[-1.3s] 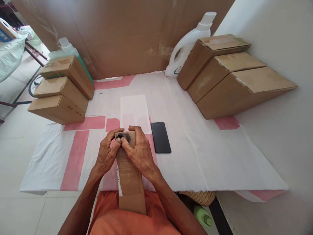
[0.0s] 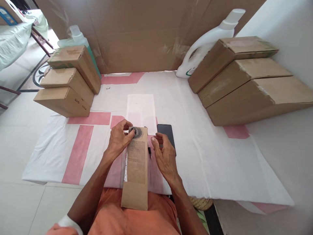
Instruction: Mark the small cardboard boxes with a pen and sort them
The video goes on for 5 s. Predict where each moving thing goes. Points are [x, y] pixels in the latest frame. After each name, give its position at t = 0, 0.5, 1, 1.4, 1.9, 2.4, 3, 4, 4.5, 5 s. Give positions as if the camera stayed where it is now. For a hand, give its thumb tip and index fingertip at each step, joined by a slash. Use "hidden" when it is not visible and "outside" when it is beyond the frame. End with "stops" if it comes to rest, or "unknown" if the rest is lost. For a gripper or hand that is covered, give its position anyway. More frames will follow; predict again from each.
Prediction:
long narrow cardboard box with white label: [136, 168] [136, 170] [140, 169] [139, 171] [138, 171] [138, 171] [136, 168] [136, 168] [134, 176] [136, 181]
black and clear pen: [150, 152] [149, 151] [187, 150] [153, 142] [146, 142] [157, 144] [150, 121] [145, 136] stops
black smartphone: [166, 134] [166, 134] [166, 134] [166, 134] [166, 134] [166, 134] [166, 134] [168, 146] [147, 146] [137, 144]
left hand: [134, 130]/[133, 129] [134, 131]/[134, 128] [141, 144]/[139, 128] [141, 144]/[137, 128] [141, 144]/[137, 128] [140, 144]/[137, 128] [134, 143]/[131, 128] [134, 142]/[131, 128] [134, 142]/[131, 128] [132, 139]/[131, 127]
right hand: [153, 137]/[153, 134] [151, 153]/[152, 156] [159, 135]/[164, 137] [144, 133]/[142, 135] [141, 135]/[142, 138] [150, 132]/[153, 137] [150, 131]/[153, 133] [163, 149]/[163, 148] [159, 143]/[136, 144] [148, 134]/[127, 147]

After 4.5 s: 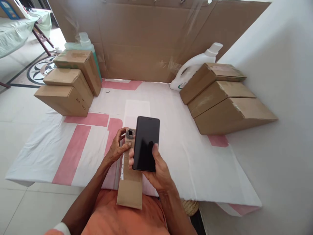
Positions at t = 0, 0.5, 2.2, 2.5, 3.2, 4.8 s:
long narrow cardboard box with white label: [129, 175] [129, 179] [131, 168] [124, 164] [153, 135] hidden
black smartphone: [146, 144] [135, 143] [160, 150] stops
left hand: [132, 142]/[129, 130] [130, 139]/[129, 129] [121, 160]/[124, 147] [103, 145]/[123, 144] [137, 138]/[135, 133] [79, 115]/[70, 110]
right hand: [156, 142]/[135, 143] [146, 135]/[125, 145] [138, 181]/[141, 160] [135, 173]/[140, 143] [127, 155]/[161, 143] unknown

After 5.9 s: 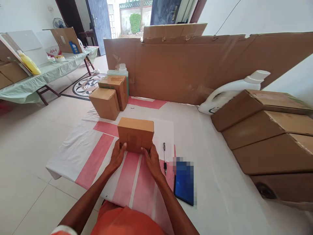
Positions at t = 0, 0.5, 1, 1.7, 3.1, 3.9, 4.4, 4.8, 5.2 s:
black and clear pen: [165, 159] [165, 159] [165, 159] [165, 159] [165, 159] [168, 154] [204, 185] [187, 189] [171, 181]
flat cardboard box with printed text: [135, 134] [143, 149] [142, 141] [142, 150] [149, 201] [150, 196] [157, 203] [154, 203] [152, 203]
left hand: [124, 141]/[124, 138] [125, 163]/[127, 153] [125, 149]/[126, 140] [129, 160]/[126, 150] [140, 169]/[140, 159] [142, 168]/[138, 161] [151, 174]/[148, 161] [150, 184]/[146, 160] [148, 188]/[146, 160]
right hand: [143, 146]/[146, 137] [151, 168]/[157, 156] [153, 153]/[158, 139] [151, 161]/[151, 156] [149, 170]/[151, 166] [168, 166]/[169, 168] [177, 170]/[176, 168] [165, 175]/[161, 175] [153, 173]/[153, 174]

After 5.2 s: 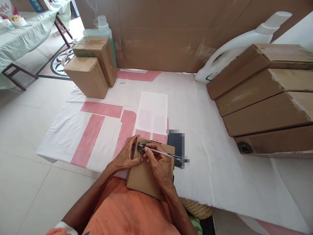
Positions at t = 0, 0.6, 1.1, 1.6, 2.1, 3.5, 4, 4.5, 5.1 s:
black and clear pen: [162, 153] [186, 155] [182, 129] [153, 116] [154, 119] stops
black smartphone: [176, 148] [176, 148] [176, 148] [176, 148] [179, 144] [149, 160] [153, 161] [160, 157] [195, 135]
flat cardboard box with printed text: [146, 172] [149, 169] [149, 168] [151, 168] [150, 167] hidden hidden [160, 178] [157, 170]
left hand: [142, 160]/[139, 136] [144, 160]/[140, 136] [143, 157]/[138, 135] [142, 152]/[137, 136] [142, 151]/[137, 136] unknown
right hand: [145, 147]/[145, 148] [162, 148]/[163, 152] [160, 124]/[158, 126] [150, 120]/[153, 117] [171, 151]/[180, 151] [159, 150]/[136, 154] [158, 151]/[137, 154] [171, 150]/[146, 154] [198, 127]/[193, 138]

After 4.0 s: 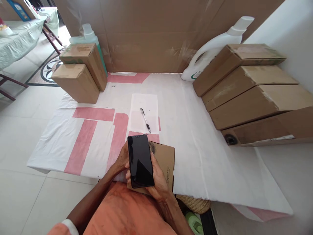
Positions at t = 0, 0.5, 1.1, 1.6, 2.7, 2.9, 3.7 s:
black smartphone: [140, 161] [147, 157] [182, 132] [174, 132] stops
flat cardboard box with printed text: hidden [153, 178] [150, 170] [151, 170] [150, 163] [147, 143] [272, 167]
right hand: [148, 151]/[129, 156] [160, 149]/[137, 155] [185, 125]/[182, 135] [179, 130]/[181, 138] [200, 161]/[173, 139] [157, 152]/[158, 132] [254, 181]/[258, 174]

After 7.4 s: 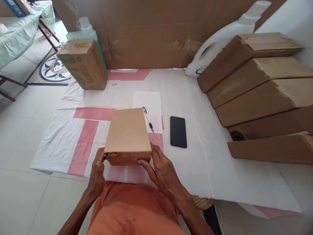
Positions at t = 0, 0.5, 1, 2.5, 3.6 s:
taped squarish cardboard box: [128, 136] [133, 149] [129, 136] [133, 176] [146, 191]
left hand: [99, 160]/[113, 147] [97, 166]/[110, 154] unknown
right hand: [140, 159]/[143, 141] [143, 152]/[148, 148] [146, 156]/[145, 140] [176, 161]/[166, 154] [158, 159]/[148, 143]

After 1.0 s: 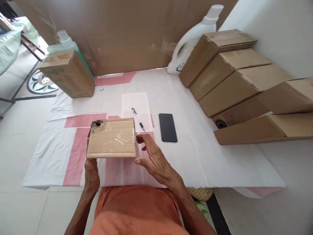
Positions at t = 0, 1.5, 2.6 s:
taped squarish cardboard box: [112, 138] [120, 169] [130, 191]
right hand: [132, 156]/[133, 140] [158, 156]/[151, 151] [144, 157]/[134, 143]

